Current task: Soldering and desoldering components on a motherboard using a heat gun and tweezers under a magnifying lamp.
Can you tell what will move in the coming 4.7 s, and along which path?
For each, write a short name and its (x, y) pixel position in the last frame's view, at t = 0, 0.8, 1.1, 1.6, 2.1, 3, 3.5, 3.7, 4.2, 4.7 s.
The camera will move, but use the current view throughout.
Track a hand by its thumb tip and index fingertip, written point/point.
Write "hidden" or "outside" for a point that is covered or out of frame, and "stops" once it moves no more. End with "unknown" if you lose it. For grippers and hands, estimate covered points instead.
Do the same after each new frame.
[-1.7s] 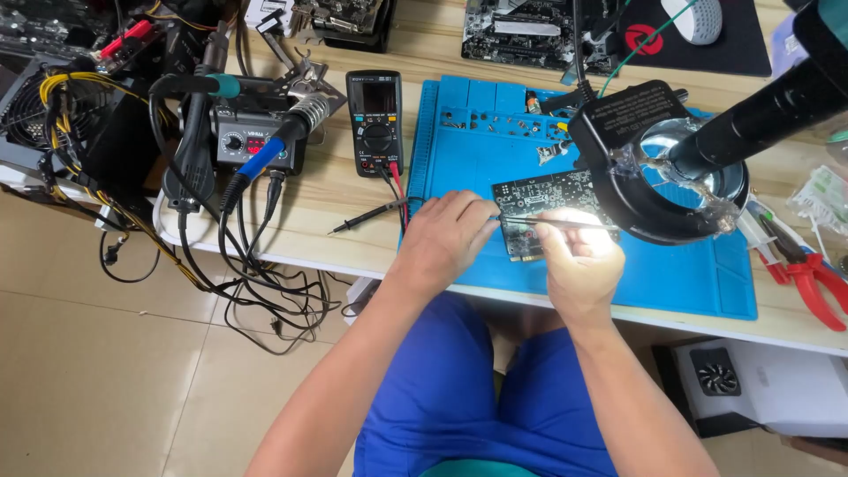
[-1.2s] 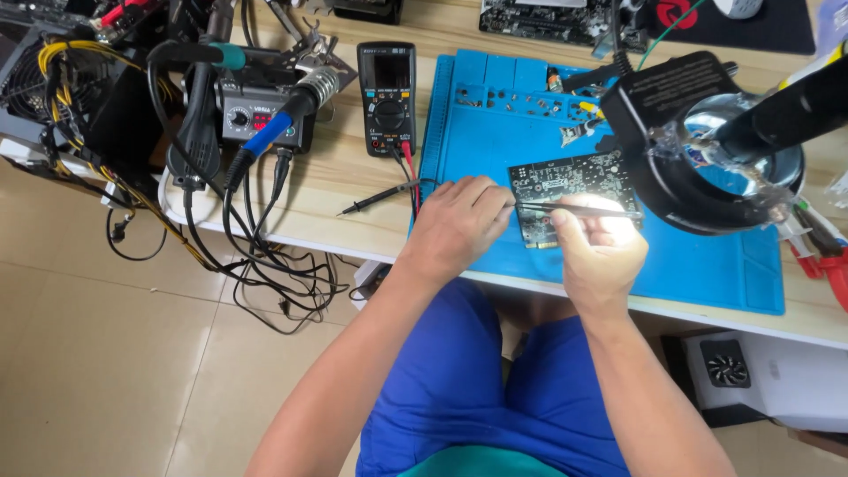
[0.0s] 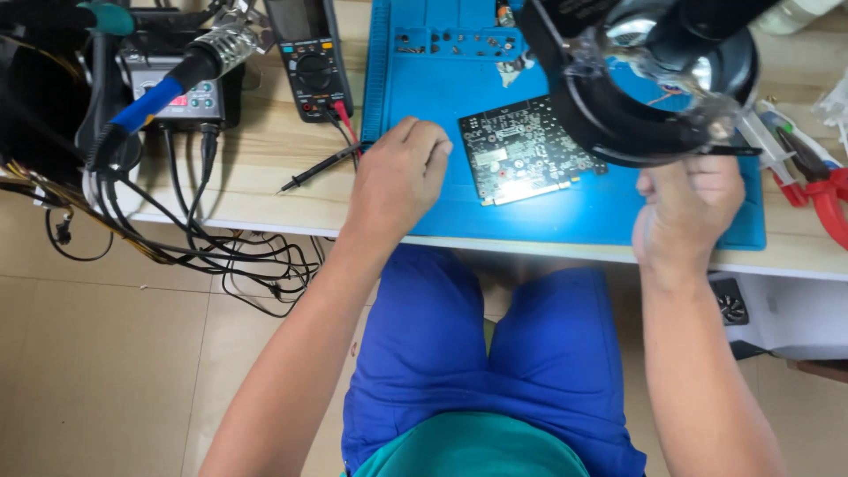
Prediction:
black tweezers: (718, 151) (686, 150) (717, 153) (625, 79) (530, 3) outside outside outside (496, 3) (495, 0)
left hand: (442, 142)/(439, 150) (434, 100)/(433, 104) (435, 87)/(430, 86) (431, 79)/(429, 85) (426, 75)/(426, 80) (422, 86)/(425, 86) stops
right hand: (651, 137)/(668, 164) (646, 156)/(652, 144) (636, 170)/(646, 160) (570, 71)/(568, 59) (518, 12)/(517, 9) (487, 8)/outside (486, 15)/(486, 3) (484, 5)/(486, 0) (474, 11)/(479, 12) (480, 9)/(480, 3)

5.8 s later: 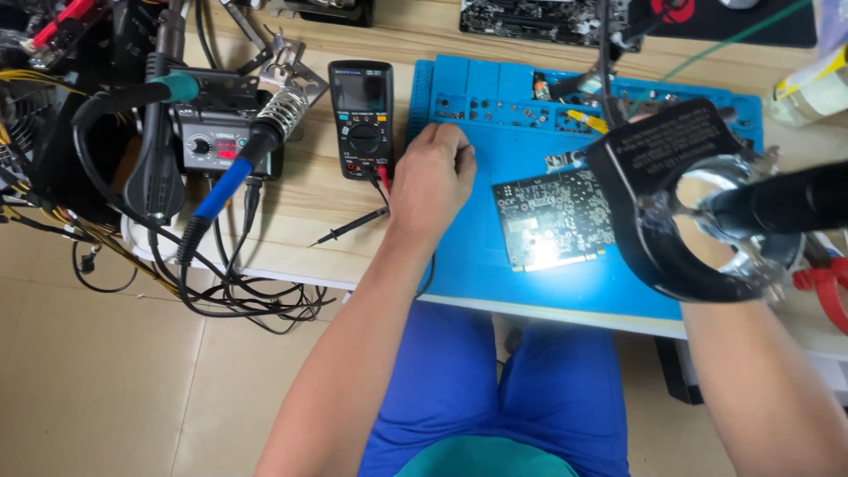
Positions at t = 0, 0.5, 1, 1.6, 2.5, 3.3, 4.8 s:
left hand: (467, 152)/(459, 152) (470, 152)/(461, 155) (470, 151)/(464, 158) (471, 152)/(460, 155) (467, 152)/(462, 152) (464, 155)/(459, 157) (548, 264)/(526, 274)
right hand: (578, 149)/(579, 148) (615, 229)/(615, 233) (614, 248)/(608, 244) (610, 252)/(605, 256) (607, 260)/(611, 277) (608, 255)/(613, 281) (615, 256)/(621, 276)

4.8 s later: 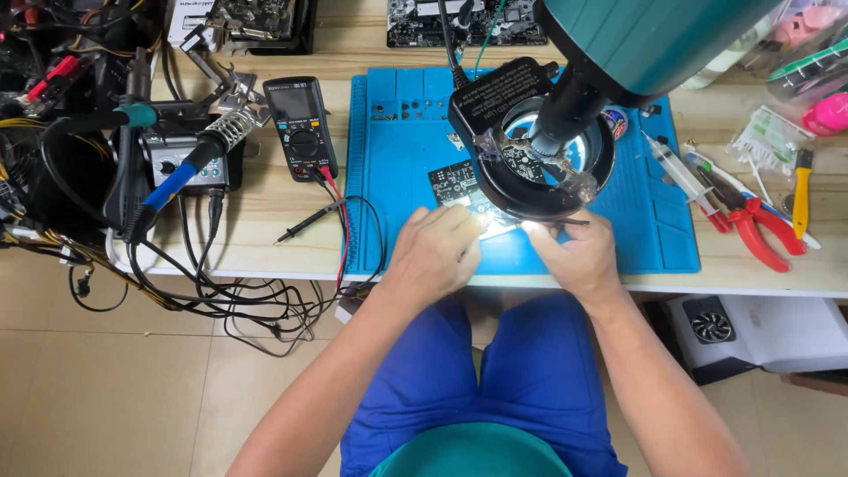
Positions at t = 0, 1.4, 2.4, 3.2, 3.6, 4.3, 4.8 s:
right hand: (542, 222)/(547, 238) (546, 222)/(549, 236) (539, 214)/(537, 225) stops

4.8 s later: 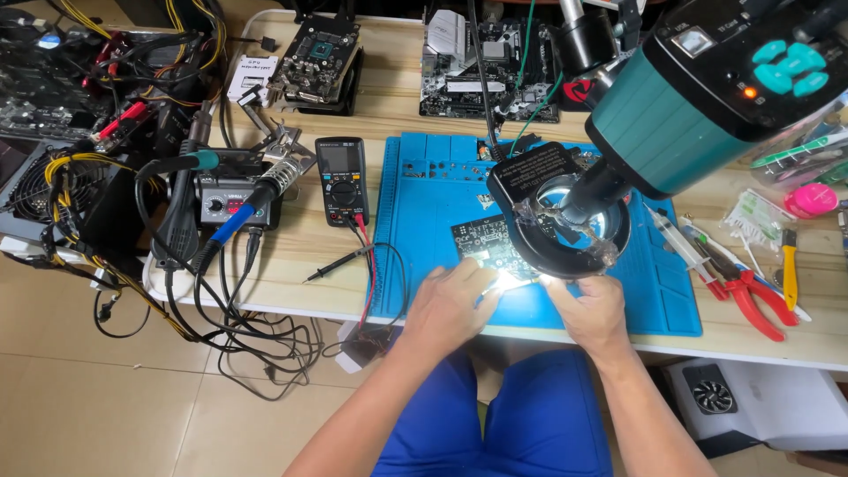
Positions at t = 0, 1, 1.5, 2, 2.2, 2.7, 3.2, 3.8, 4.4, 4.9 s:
right hand: (546, 269)/(546, 282) (542, 272)/(545, 279) (547, 273)/(550, 276) (545, 267)/(545, 278) (547, 266)/(549, 283) (548, 273)/(550, 280) (514, 191)/(512, 186) (461, 147)/(461, 149) stops

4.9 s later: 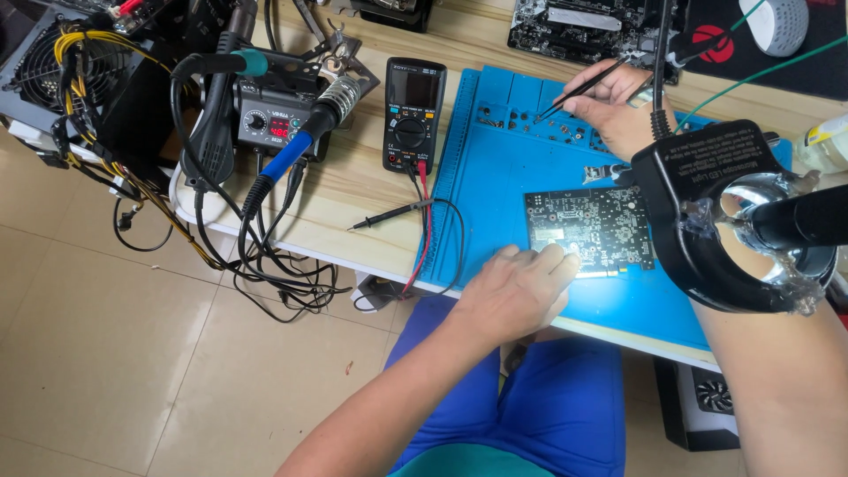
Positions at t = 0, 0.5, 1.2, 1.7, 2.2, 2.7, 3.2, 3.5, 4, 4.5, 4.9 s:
black tweezers: (580, 89) (580, 88) (587, 89) (589, 92) (588, 94) (586, 94) (586, 92) (601, 99) (625, 183) (650, 267) (648, 269)
left hand: (560, 290)/(564, 268) (559, 290)/(563, 269) (559, 289)/(561, 272) (559, 289)/(561, 269) (560, 287)/(561, 269) (560, 286)/(560, 271) (559, 287)/(561, 269) (557, 288)/(562, 266) (564, 279)/(556, 274) (569, 275)/(553, 277) (568, 269)/(559, 269)
right hand: (560, 97)/(563, 94) (561, 94)/(568, 105) (563, 98)/(569, 94) (565, 101)/(572, 107) (566, 102)/(576, 112) (564, 104)/(569, 95) (563, 102)/(570, 97) (581, 103)/(583, 107) (624, 198)/(628, 191) (630, 263)/(631, 256) (631, 261)/(634, 252)

